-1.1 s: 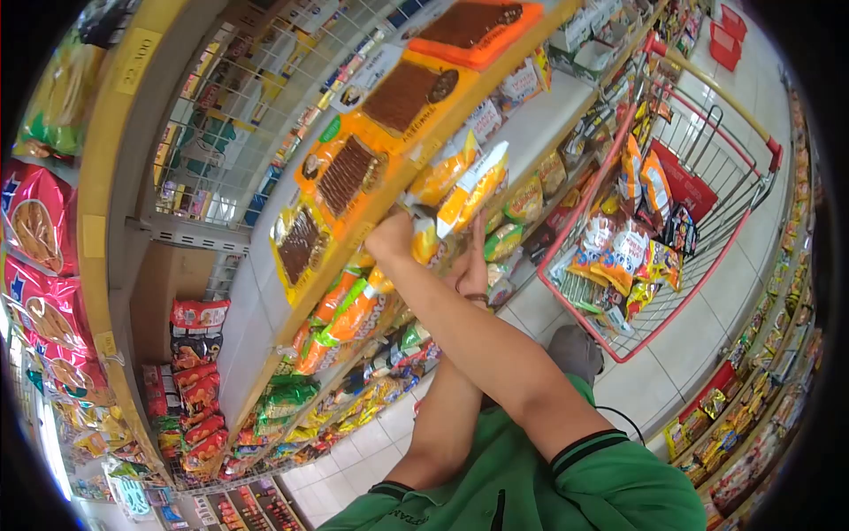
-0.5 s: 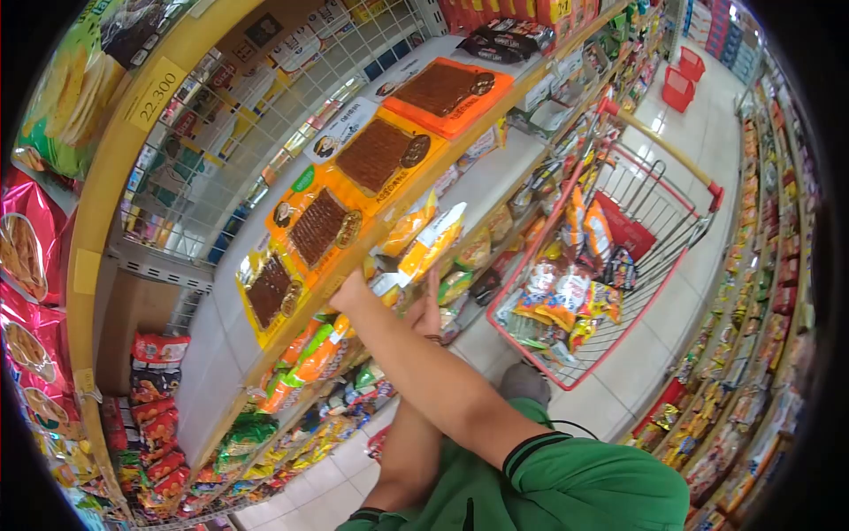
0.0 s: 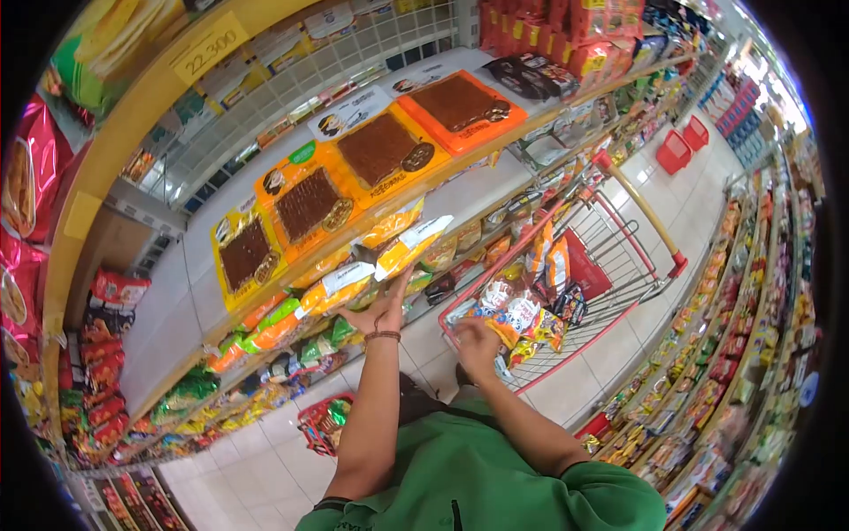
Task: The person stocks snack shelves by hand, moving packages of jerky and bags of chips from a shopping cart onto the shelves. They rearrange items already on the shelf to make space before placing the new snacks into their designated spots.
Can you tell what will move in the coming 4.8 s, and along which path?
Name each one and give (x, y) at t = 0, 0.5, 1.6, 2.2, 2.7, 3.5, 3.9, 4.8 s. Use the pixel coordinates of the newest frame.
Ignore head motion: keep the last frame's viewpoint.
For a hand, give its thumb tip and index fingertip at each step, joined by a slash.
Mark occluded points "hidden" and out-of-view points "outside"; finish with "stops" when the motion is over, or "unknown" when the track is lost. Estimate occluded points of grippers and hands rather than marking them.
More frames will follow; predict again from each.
red-trimmed wire shopping cart: (564, 285) (564, 285) (575, 304) (610, 248) (633, 196) (628, 211) stops
orange and white snack bag: (517, 319) (517, 319) (517, 319) (517, 319) (517, 319) (611, 218) (602, 196) (521, 230)
left hand: (330, 307)/(386, 276) (384, 358)/(390, 358) (415, 473)/(418, 471) (424, 425)/(425, 426) (468, 333)/(465, 334) (477, 286)/(469, 285) (579, 232)/(553, 197) (502, 246)/(506, 240)
right hand: (461, 329)/(459, 323) (503, 321)/(518, 331) (502, 375)/(507, 374) (541, 310)/(546, 308) (570, 255)/(569, 263) (606, 231)/(609, 239) (617, 212)/(615, 214) (551, 236)/(555, 216)

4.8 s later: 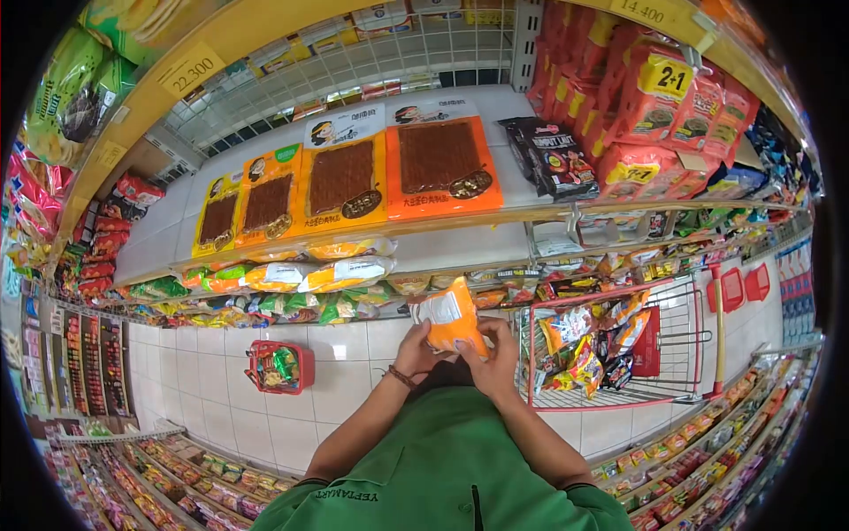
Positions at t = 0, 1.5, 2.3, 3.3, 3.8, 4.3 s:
orange and white snack bag: (450, 316) (429, 245) (460, 242) (422, 204) (377, 208) (374, 204)
left hand: (423, 320)/(442, 313) (416, 287)/(420, 284) (467, 266)/(455, 252) (459, 248)/(467, 222) (458, 263)/(462, 237) (464, 266)/(463, 243)
right hand: (463, 342)/(481, 325) (433, 230)/(444, 216) (524, 266)/(517, 267) (477, 208)/(477, 188) (452, 184)/(459, 169) (457, 171)/(464, 162)

